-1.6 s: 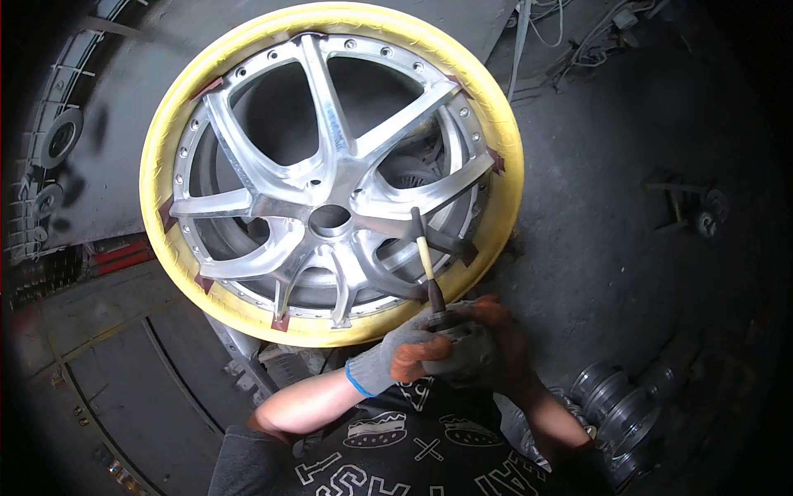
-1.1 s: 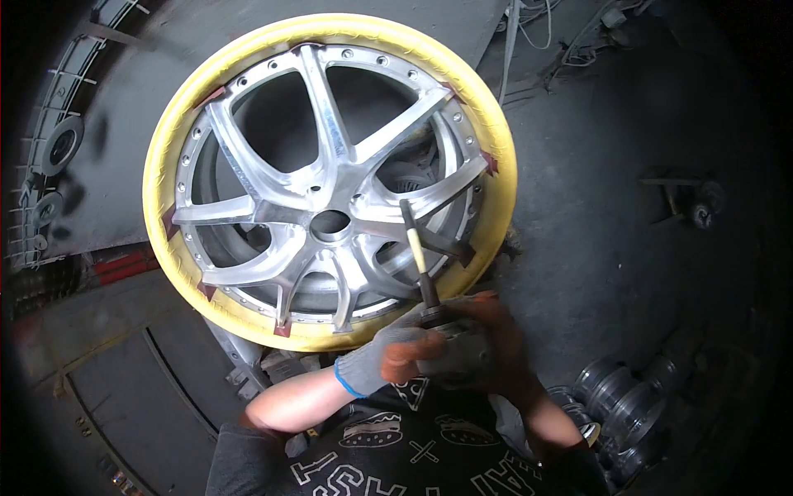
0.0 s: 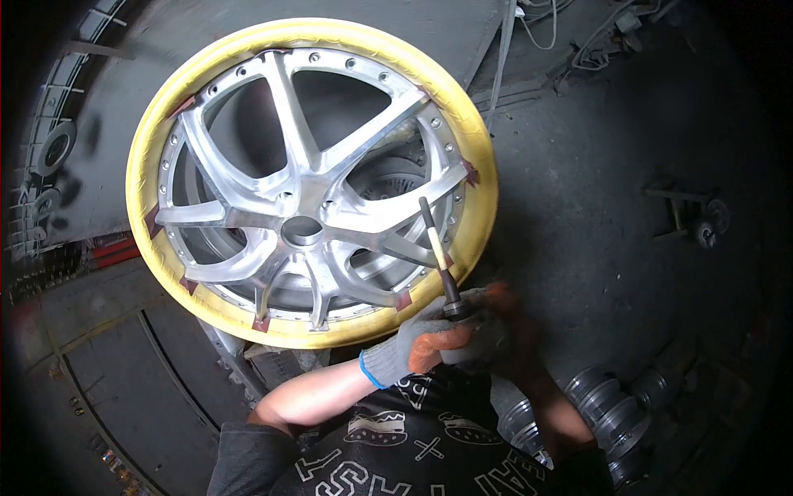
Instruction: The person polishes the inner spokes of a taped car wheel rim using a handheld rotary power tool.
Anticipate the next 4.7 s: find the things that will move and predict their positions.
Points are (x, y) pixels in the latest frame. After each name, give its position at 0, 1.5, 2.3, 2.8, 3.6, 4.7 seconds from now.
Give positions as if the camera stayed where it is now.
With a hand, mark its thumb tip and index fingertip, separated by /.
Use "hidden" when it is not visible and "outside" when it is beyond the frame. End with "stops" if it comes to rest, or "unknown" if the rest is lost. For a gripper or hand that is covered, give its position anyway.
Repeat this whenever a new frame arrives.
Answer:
green and gray angle grinder with polishing bit: (473, 340) (452, 358) (533, 290) (504, 327) (502, 324) (531, 293)
left hand: (420, 282)/(473, 293) (394, 330)/(441, 333) (500, 254)/(520, 248) (471, 291)/(498, 263) (468, 295)/(503, 278) (490, 260)/(516, 256)
right hand: (460, 358)/(474, 304) (443, 372)/(456, 321) (531, 320)/(551, 258) (513, 341)/(524, 289) (512, 340)/(519, 284) (534, 318)/(547, 260)

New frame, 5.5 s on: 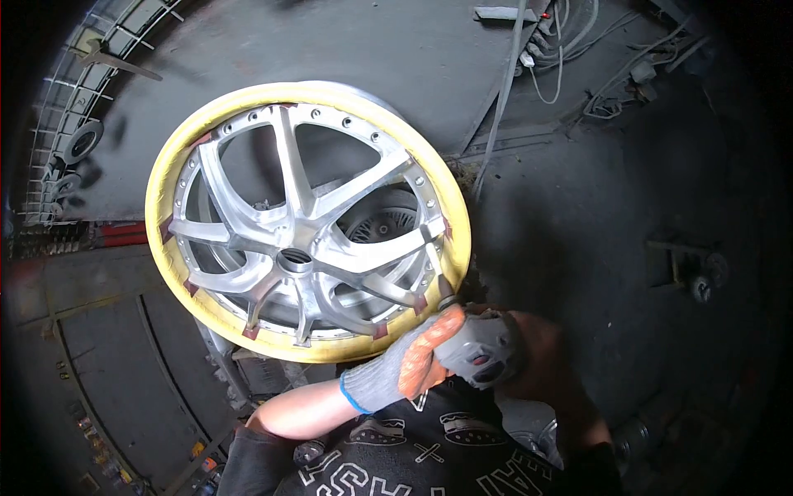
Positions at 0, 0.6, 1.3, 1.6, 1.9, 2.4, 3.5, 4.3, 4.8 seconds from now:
green and gray angle grinder with polishing bit: (481, 348) (466, 358) (480, 351) (496, 341) (492, 346) (498, 344) (469, 363) (467, 361) (493, 339)
left hand: (446, 311)/(475, 305) (431, 327)/(463, 313) (445, 322)/(471, 315) (460, 306)/(485, 298) (461, 311)/(484, 305) (460, 310)/(481, 302) (432, 335)/(464, 316) (426, 339)/(456, 321) (459, 306)/(478, 297)
right hand: (486, 370)/(497, 317) (477, 379)/(485, 327) (487, 367)/(497, 319) (496, 358)/(511, 310) (496, 367)/(509, 314) (499, 361)/(515, 314) (474, 374)/(488, 326) (473, 374)/(482, 326) (499, 361)/(514, 307)

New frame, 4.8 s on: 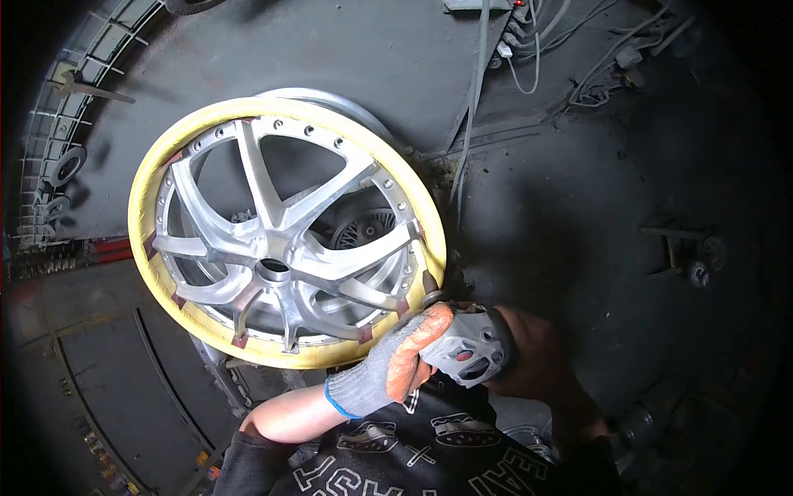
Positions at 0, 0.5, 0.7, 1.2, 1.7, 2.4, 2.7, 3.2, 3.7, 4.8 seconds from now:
green and gray angle grinder with polishing bit: (470, 343) (413, 375) (436, 363) (393, 387) (455, 357) (423, 376) (476, 347) (459, 360) (426, 378) (458, 355)
left hand: (430, 312)/(454, 301) (361, 349)/(405, 333) (392, 335)/(423, 317) (349, 373)/(394, 347) (416, 318)/(439, 314) (376, 359)/(400, 336) (425, 337)/(434, 309) (409, 359)/(425, 344) (374, 379)/(400, 345) (424, 332)/(453, 327)
right hand: (478, 365)/(490, 310) (432, 389)/(435, 344) (445, 384)/(460, 332) (414, 404)/(417, 353) (449, 381)/(471, 333) (422, 399)/(434, 349) (468, 370)/(489, 321) (453, 388)/(468, 330) (420, 406)/(432, 349) (431, 401)/(455, 321)

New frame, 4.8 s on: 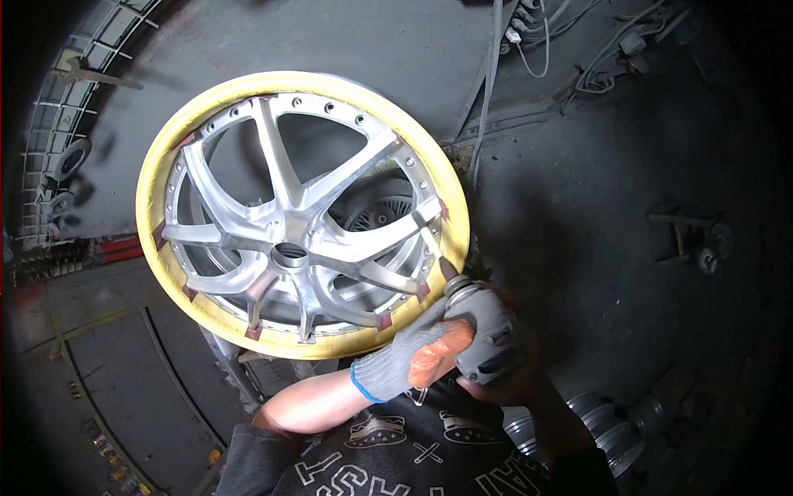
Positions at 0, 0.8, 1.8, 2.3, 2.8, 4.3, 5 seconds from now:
green and gray angle grinder with polishing bit: (487, 334) (477, 326) (482, 327) (490, 328) (480, 332) (388, 378) (412, 376)
left hand: (452, 311)/(478, 307) (446, 326)/(492, 288) (440, 321)/(489, 295) (456, 321)/(499, 296) (446, 334)/(494, 294) (360, 335)/(394, 328) (379, 322)/(395, 351)
right hand: (461, 384)/(485, 298) (473, 358)/(482, 296) (486, 342)/(488, 297) (492, 352)/(490, 303) (493, 351)/(489, 300) (373, 391)/(380, 353) (380, 425)/(397, 346)

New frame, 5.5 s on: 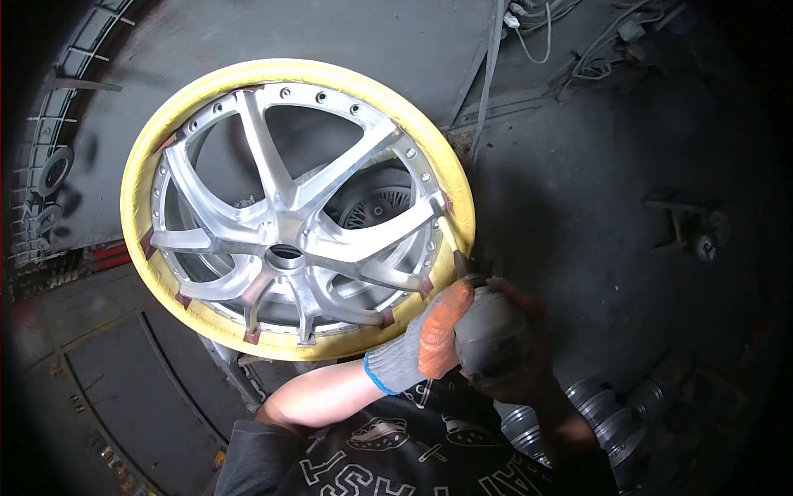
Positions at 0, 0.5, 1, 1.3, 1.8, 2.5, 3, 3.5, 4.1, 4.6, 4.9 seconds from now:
green and gray angle grinder with polishing bit: (493, 337) (470, 359) (407, 384) (367, 388) (385, 396) (500, 341) (496, 344) (450, 377) (374, 388) (348, 384) (418, 396)
left hand: (433, 280)/(489, 280) (433, 311)/(466, 305) (358, 340)/(404, 338) (336, 350)/(382, 348) (350, 348)/(383, 349) (448, 317)/(479, 343) (462, 325)/(439, 373) (400, 354)/(428, 385) (341, 375)/(371, 357) (298, 366)/(343, 343) (360, 382)/(402, 362)
right hand: (460, 379)/(492, 291) (445, 386)/(466, 308) (392, 405)/(410, 338) (368, 418)/(370, 344) (379, 414)/(383, 359) (506, 353)/(515, 305) (508, 352)/(511, 309) (460, 387)/(468, 341) (393, 400)/(396, 356) (380, 413)/(383, 356) (450, 418)/(454, 351)

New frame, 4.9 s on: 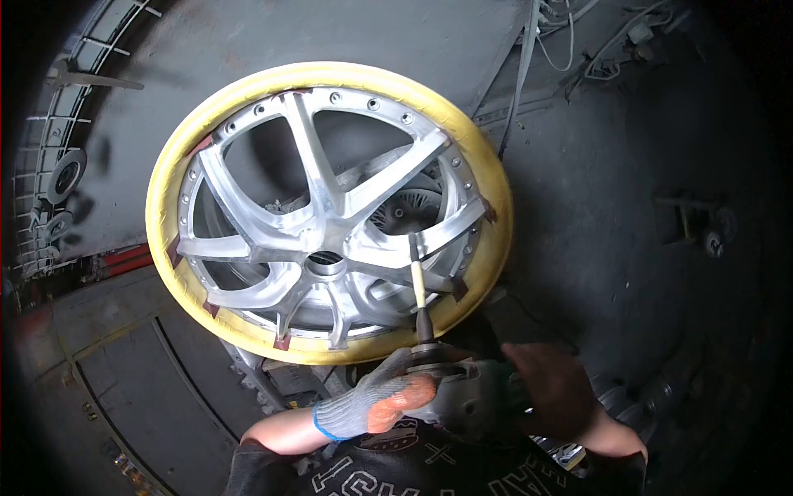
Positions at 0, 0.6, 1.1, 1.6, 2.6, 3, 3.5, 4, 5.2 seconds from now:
green and gray angle grinder with polishing bit: (468, 394) (552, 334) (546, 337) (512, 365) (396, 388) (404, 392) (526, 351) (548, 331) (434, 391)
left hand: (411, 385)/(449, 363) (491, 314)/(490, 336) (477, 315)/(503, 331) (454, 354)/(483, 340) (330, 358)/(384, 345) (339, 368)/(391, 348) (475, 346)/(495, 340) (501, 322)/(524, 316) (374, 360)/(407, 356)
right hand: (498, 413)/(505, 351) (579, 332)/(587, 290) (576, 337)/(579, 297) (547, 365)/(551, 324) (459, 407)/(456, 365) (465, 405)/(466, 365) (572, 354)/(578, 315) (594, 333)/(592, 291) (503, 404)/(497, 364)

